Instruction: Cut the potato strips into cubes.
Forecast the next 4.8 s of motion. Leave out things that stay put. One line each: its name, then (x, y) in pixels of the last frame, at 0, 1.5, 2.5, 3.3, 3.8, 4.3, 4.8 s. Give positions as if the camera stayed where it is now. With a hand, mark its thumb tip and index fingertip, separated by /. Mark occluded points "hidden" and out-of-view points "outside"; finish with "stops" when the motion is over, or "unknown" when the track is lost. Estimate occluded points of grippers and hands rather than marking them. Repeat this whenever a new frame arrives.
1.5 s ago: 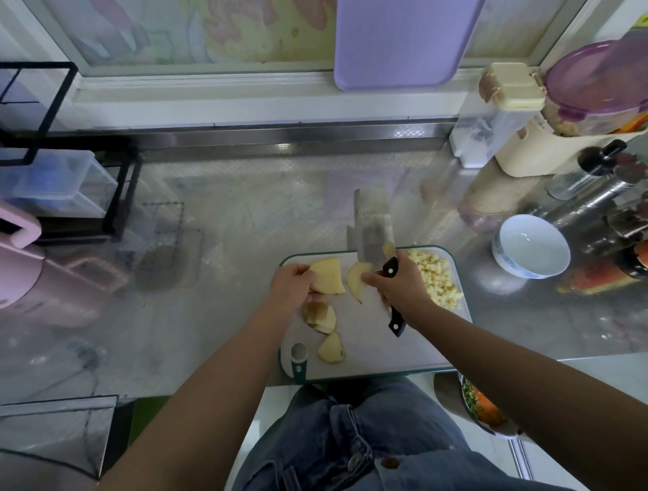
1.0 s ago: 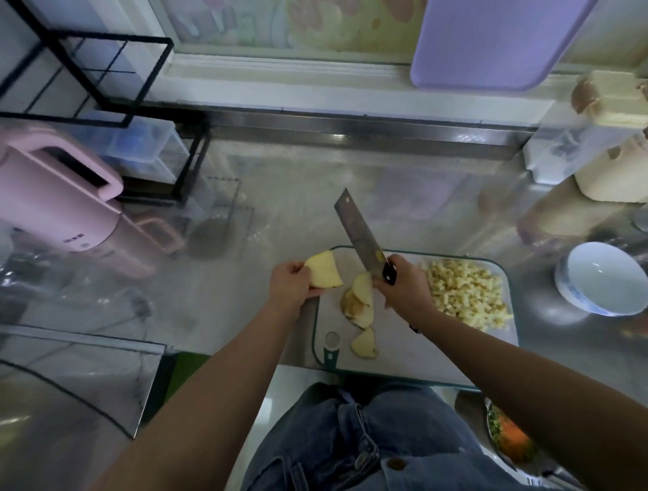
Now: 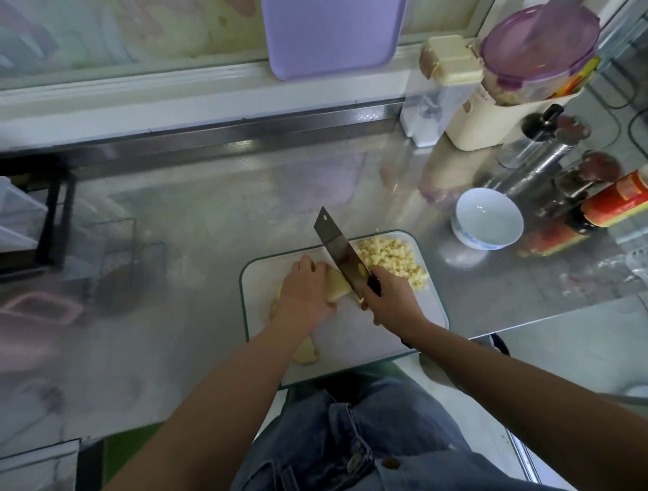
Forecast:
cleaver with black handle: (355, 270) (355, 284) (344, 276) (335, 279) (341, 272) (334, 284) (339, 277)
large potato slice cut into strips: (336, 284) (319, 278) (327, 283) (324, 286) stops
left hand: (339, 304)/(325, 270) (311, 293)/(310, 254) (332, 295)/(311, 275) (332, 298)/(314, 281) (317, 281)/(305, 271) (301, 279)/(306, 276) (305, 281)/(301, 280)
right hand: (361, 283)/(367, 289) (355, 296)/(364, 301) (353, 287)/(359, 293) (346, 290)/(350, 293) (353, 283)/(359, 293) (347, 293)/(351, 299) (348, 287)/(354, 296)

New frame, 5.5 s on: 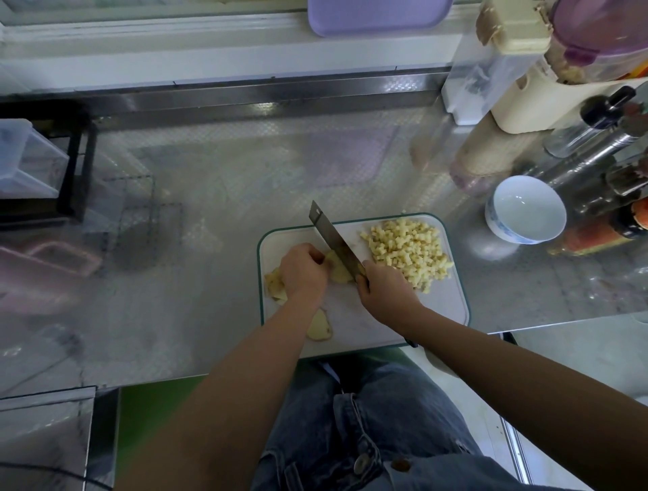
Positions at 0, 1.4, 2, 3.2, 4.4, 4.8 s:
cleaver with black handle: (350, 261) (350, 262) (350, 260) (344, 266) (398, 238) (403, 242)
large potato slice cut into strips: (338, 268) (338, 269) (335, 270) (345, 256) (353, 257) (362, 262)
left hand: (325, 258)/(323, 258) (323, 261)/(323, 266) (322, 264)/(322, 272) (321, 267)/(323, 274) (335, 264)/(338, 258) (349, 256)/(374, 235)
right hand: (359, 273)/(366, 282) (360, 272)/(373, 285) (355, 272)/(362, 283) (354, 275)/(364, 288) (400, 252)/(403, 262) (403, 253)/(409, 267)

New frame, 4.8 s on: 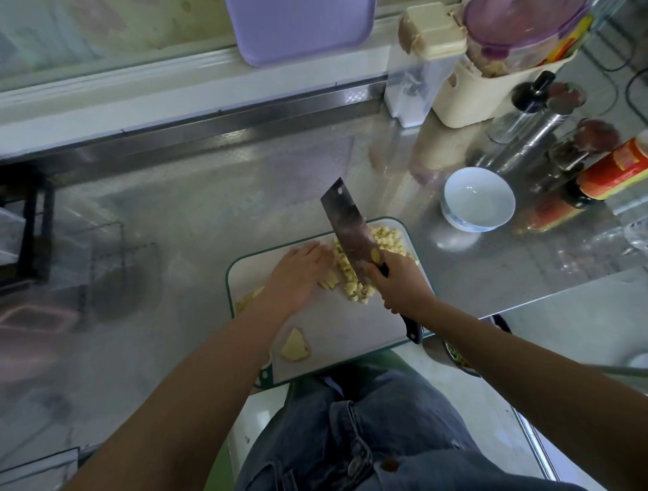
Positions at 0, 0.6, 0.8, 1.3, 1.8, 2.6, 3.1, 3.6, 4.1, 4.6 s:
cleaver with black handle: (362, 250) (338, 265) (331, 271) (340, 268) (326, 276) (327, 279) (330, 272) (323, 281) (323, 279) (318, 283)
large potato slice cut into strips: (329, 275) (309, 281) (310, 284) (318, 284) (314, 288) (313, 290) (310, 291) stops
left hand: (315, 272)/(337, 247) (309, 292)/(298, 273) (311, 299)/(297, 280) (317, 295)/(306, 278) (315, 302)/(305, 283) (316, 298)/(306, 279) (314, 308)/(300, 282) (310, 304)/(302, 282) stops
right hand: (365, 261)/(373, 274) (345, 276)/(357, 288) (339, 281)/(351, 294) (348, 278)/(359, 292) (338, 286)/(344, 296) (338, 288)/(347, 301) (336, 283)/(346, 295) (332, 291)/(342, 302) (329, 289)/(341, 301) (329, 295)/(339, 303)

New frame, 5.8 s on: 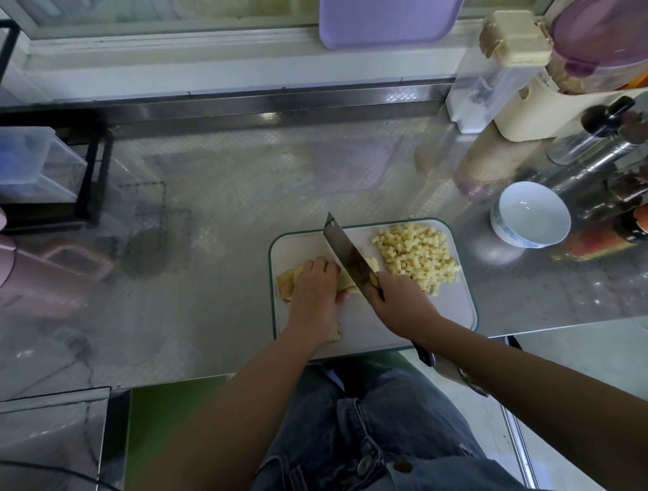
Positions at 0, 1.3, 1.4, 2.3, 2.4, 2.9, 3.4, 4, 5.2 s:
cleaver with black handle: (362, 273) (353, 274) (350, 271) (348, 275) (349, 273) (354, 281) (346, 276) (415, 248) (355, 294)
large potato slice cut into strips: (346, 281) (341, 282) (341, 282) (339, 283) (339, 283) (339, 283) (338, 282) (366, 274) (307, 244)
left hand: (346, 292)/(337, 272) (341, 289)/(335, 274) (341, 287)/(335, 272) (336, 283)/(331, 269) (339, 282)/(332, 270) (340, 283)/(329, 274) (340, 283)/(328, 275) (352, 274)/(361, 260) (312, 245)/(305, 242)
right hand: (369, 282)/(377, 294) (361, 289)/(368, 299) (359, 286)/(367, 293) (358, 289)/(365, 299) (357, 288)/(364, 297) (361, 291)/(369, 304) (354, 288)/(361, 296) (414, 251)/(419, 263) (361, 304)/(370, 318)

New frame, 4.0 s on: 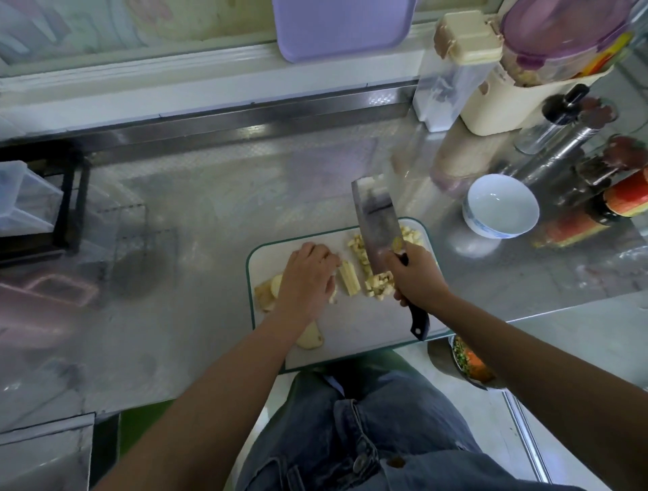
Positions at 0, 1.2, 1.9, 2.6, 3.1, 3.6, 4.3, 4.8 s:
cleaver with black handle: (386, 248) (332, 299) (359, 261) (342, 267) (344, 269) (339, 267) (336, 273) (341, 266)
large potato slice cut into strips: (342, 278) (282, 253) (330, 277) (327, 277) (329, 277) (328, 276) (324, 280) (321, 281)
left hand: (328, 280)/(336, 265) (286, 254)/(279, 251) (325, 285)/(319, 267) (322, 283)/(318, 278) (318, 279)/(318, 276) (319, 278)/(321, 277) (314, 282)/(317, 279) (316, 287)/(314, 279)
right hand: (385, 251)/(390, 263) (338, 308)/(348, 322) (366, 271)/(373, 284) (352, 280)/(359, 288) (354, 276)/(364, 288) (347, 279)/(355, 287) (345, 282)/(353, 292) (346, 274)/(356, 287)

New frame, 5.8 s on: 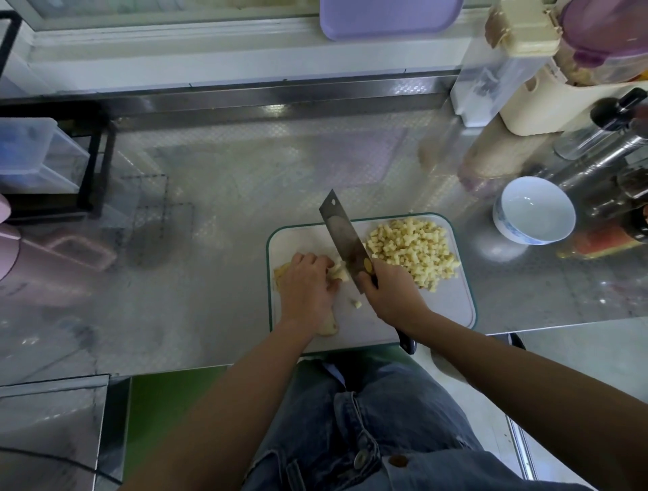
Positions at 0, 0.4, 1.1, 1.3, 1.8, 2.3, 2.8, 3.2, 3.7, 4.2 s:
cleaver with black handle: (357, 260) (344, 261) (342, 262) (340, 261) (361, 249) (359, 272) (367, 280) (372, 263) (358, 284) (352, 290)
left hand: (336, 278)/(329, 267) (332, 276)/(327, 274) (330, 276)/(325, 277) (328, 274)/(324, 277) (332, 274)/(329, 270) (307, 274)/(308, 266) (309, 275)/(308, 262) (340, 240)/(347, 257) (330, 251)/(334, 264) (326, 250)/(329, 266)
right hand: (362, 272)/(368, 284) (350, 272)/(355, 281) (348, 271)/(353, 283) (345, 270)/(349, 278) (363, 256)/(368, 269) (364, 280)/(372, 293) (376, 291)/(385, 303) (380, 283)/(391, 282) (385, 268)/(380, 258) (375, 261)/(369, 258)

